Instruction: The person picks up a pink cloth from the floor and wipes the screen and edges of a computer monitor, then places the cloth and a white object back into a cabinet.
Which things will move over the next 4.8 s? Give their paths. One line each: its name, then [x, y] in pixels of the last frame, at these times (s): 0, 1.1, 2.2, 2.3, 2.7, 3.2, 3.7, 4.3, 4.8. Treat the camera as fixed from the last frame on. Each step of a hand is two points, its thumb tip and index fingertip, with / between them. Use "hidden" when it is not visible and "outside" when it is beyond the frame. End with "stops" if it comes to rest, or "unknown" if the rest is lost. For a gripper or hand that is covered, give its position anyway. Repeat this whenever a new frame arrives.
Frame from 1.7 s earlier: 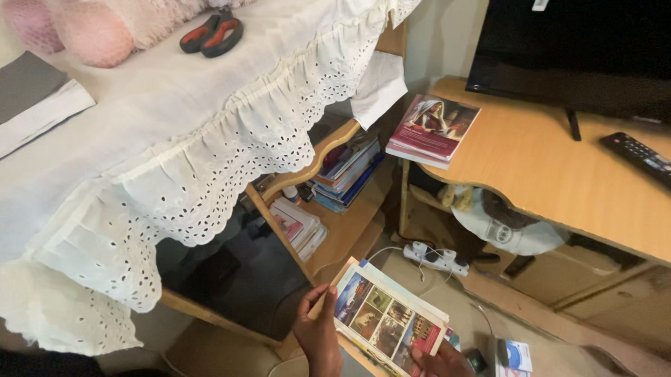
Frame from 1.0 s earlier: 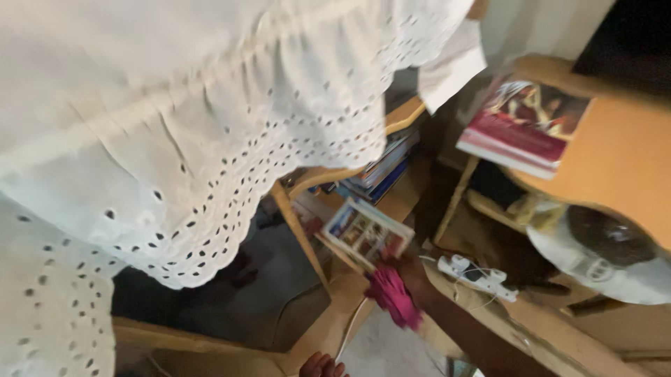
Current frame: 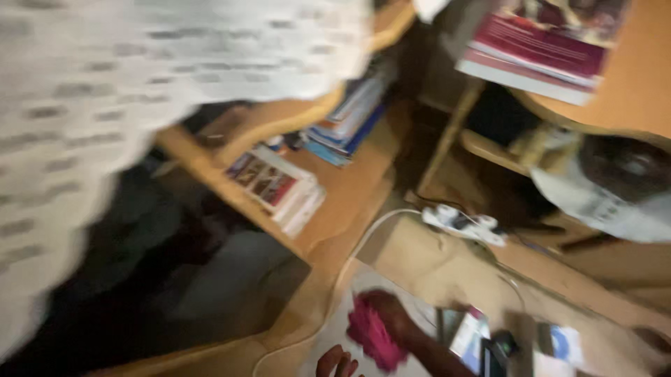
pink cloth: [374, 335] outside outside outside outside outside outside outside outside
green and blue patterned notebook: [457, 333] [457, 333] [457, 333] [457, 333] [457, 333] [468, 367] [464, 373] outside outside
left hand: [340, 338]/[345, 343] outside [451, 376]/[448, 373] [436, 376]/[424, 372] outside/[442, 374] outside outside outside outside
right hand: [367, 303]/[361, 302] outside outside outside outside outside outside outside outside

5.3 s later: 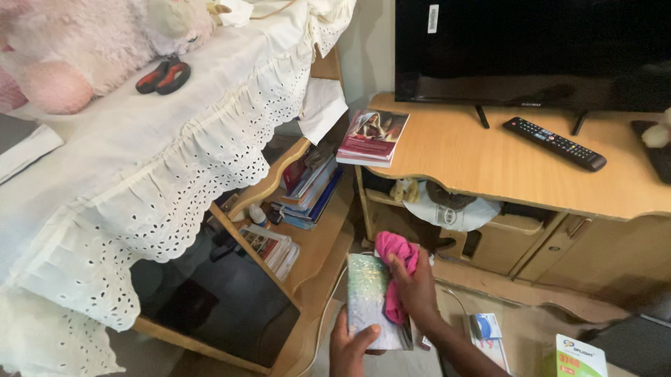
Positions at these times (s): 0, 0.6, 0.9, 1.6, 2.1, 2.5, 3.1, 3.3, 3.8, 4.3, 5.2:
pink cloth: [396, 267] [371, 352] [366, 354] [368, 351] [343, 305] [285, 260] [283, 266] [283, 271] [368, 336] [480, 357] [567, 375]
green and white LED bulb box: [579, 359] [579, 359] [579, 359] [579, 359] [579, 359] [579, 359] [579, 359] [579, 359] [579, 359] [579, 359] [567, 331]
green and blue patterned notebook: [375, 302] [341, 289] [333, 287] [338, 295] [317, 261] [273, 230] [267, 237] [264, 239] [259, 245] stops
left hand: [376, 327]/[363, 296] [344, 308]/[339, 293] [334, 307]/[322, 296] [346, 316]/[335, 305] [311, 324]/[307, 324] [302, 338]/[298, 339] [305, 349]/[301, 346] [307, 346]/[300, 339] [376, 354]/[366, 348] [490, 375]/[483, 360] [467, 376]/[446, 355]
right hand: [397, 254]/[410, 246] [376, 314]/[363, 303] [357, 318]/[343, 312] [362, 330]/[358, 322] [338, 276]/[338, 283] [278, 242]/[281, 246] [263, 253]/[268, 252] [274, 257]/[279, 253] [374, 324]/[374, 316] [485, 338]/[480, 336] [552, 345]/[603, 341]

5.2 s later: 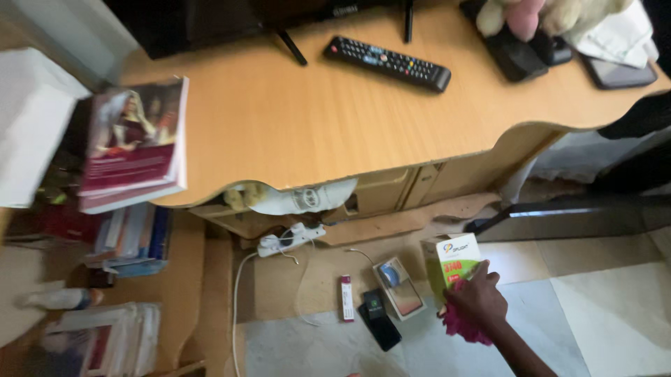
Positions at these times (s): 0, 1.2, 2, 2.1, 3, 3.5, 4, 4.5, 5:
pink cloth: [464, 319] outside outside outside outside outside [300, 350] outside outside
green and white LED bulb box: [454, 267] outside outside outside outside outside outside outside outside
left hand: [380, 357]/[357, 335] outside outside outside outside outside outside outside outside
right hand: [445, 294]/[485, 265] outside outside outside [228, 374]/[225, 360] outside [279, 346]/[263, 333] [296, 354]/[283, 365] outside

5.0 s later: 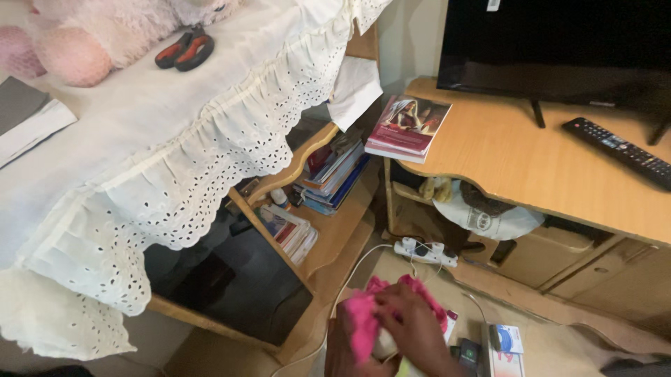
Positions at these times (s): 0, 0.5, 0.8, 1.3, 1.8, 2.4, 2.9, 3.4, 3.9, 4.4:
pink cloth: [372, 312] [439, 296] [455, 293] [415, 319] [362, 262] [291, 238] [300, 254] [380, 314] outside outside
green and white LED bulb box: [390, 346] [367, 306] [343, 296] [350, 281] [321, 218] [276, 203] [278, 218] stops
left hand: [392, 348]/[359, 293] [333, 295]/[316, 268] [305, 291]/[298, 272] [316, 258]/[311, 250] [276, 292]/[279, 292] [277, 317]/[280, 316] [294, 317]/[294, 314] [352, 302]/[349, 302] [422, 327]/[417, 323] [416, 369]/[409, 359]
right hand: [377, 314]/[377, 300] [446, 283]/[436, 288] [489, 262]/[483, 260] [404, 287]/[395, 288] [360, 227]/[349, 237] [277, 215]/[277, 210] [296, 232]/[304, 223] [385, 291]/[382, 298] [496, 344]/[520, 349] [493, 352]/[521, 354]

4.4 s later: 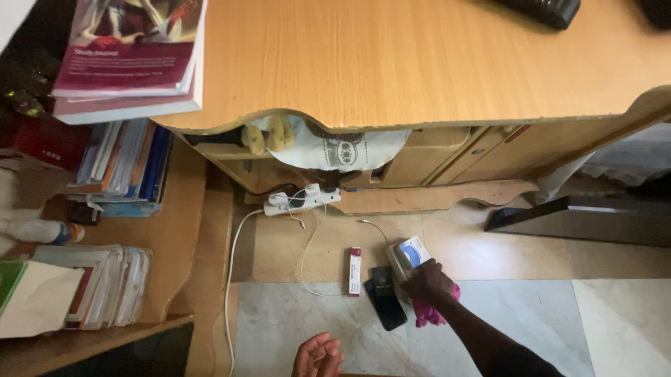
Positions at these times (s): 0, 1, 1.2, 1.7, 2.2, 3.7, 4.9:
pink cloth: [430, 309] outside outside outside outside outside outside
Y9 phone box: [413, 268] [287, 326] [276, 350] outside outside outside outside
left hand: [335, 353]/[324, 340] outside/[276, 342] outside outside outside outside outside
right hand: [406, 285]/[431, 270] outside/[322, 338] [364, 309]/[318, 316] outside outside [266, 339]/[205, 350] outside

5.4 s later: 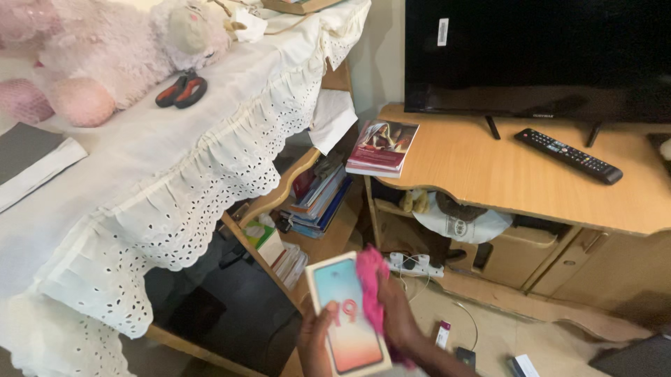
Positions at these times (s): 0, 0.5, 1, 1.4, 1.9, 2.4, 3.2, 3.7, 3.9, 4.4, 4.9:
pink cloth: [371, 288] [380, 316] [369, 268] [359, 284] [408, 304] [378, 315] [413, 350] [399, 360] [396, 356] [437, 332] hidden
Y9 phone box: [348, 314] [331, 300] [347, 303] [331, 302] [346, 294] [339, 288] [382, 312] [379, 304] [374, 296] [363, 309] [349, 315]
left hand: [332, 307]/[331, 290] [316, 306]/[310, 298] [329, 313]/[326, 304] [321, 310]/[318, 311] [326, 309]/[323, 305] [346, 311]/[341, 302] [353, 335]/[359, 322] [345, 312]/[359, 307] [338, 305]/[343, 298] [333, 312]/[330, 302] [316, 301]/[318, 306]
right hand: [380, 275]/[374, 262] [383, 285]/[384, 287] [370, 276]/[379, 268] [346, 314]/[356, 284] [398, 254]/[378, 259] [388, 296]/[367, 297] [398, 283]/[380, 293] [400, 317]/[384, 320] [411, 315]/[396, 317] [422, 316]/[421, 299] [381, 330]/[381, 327]

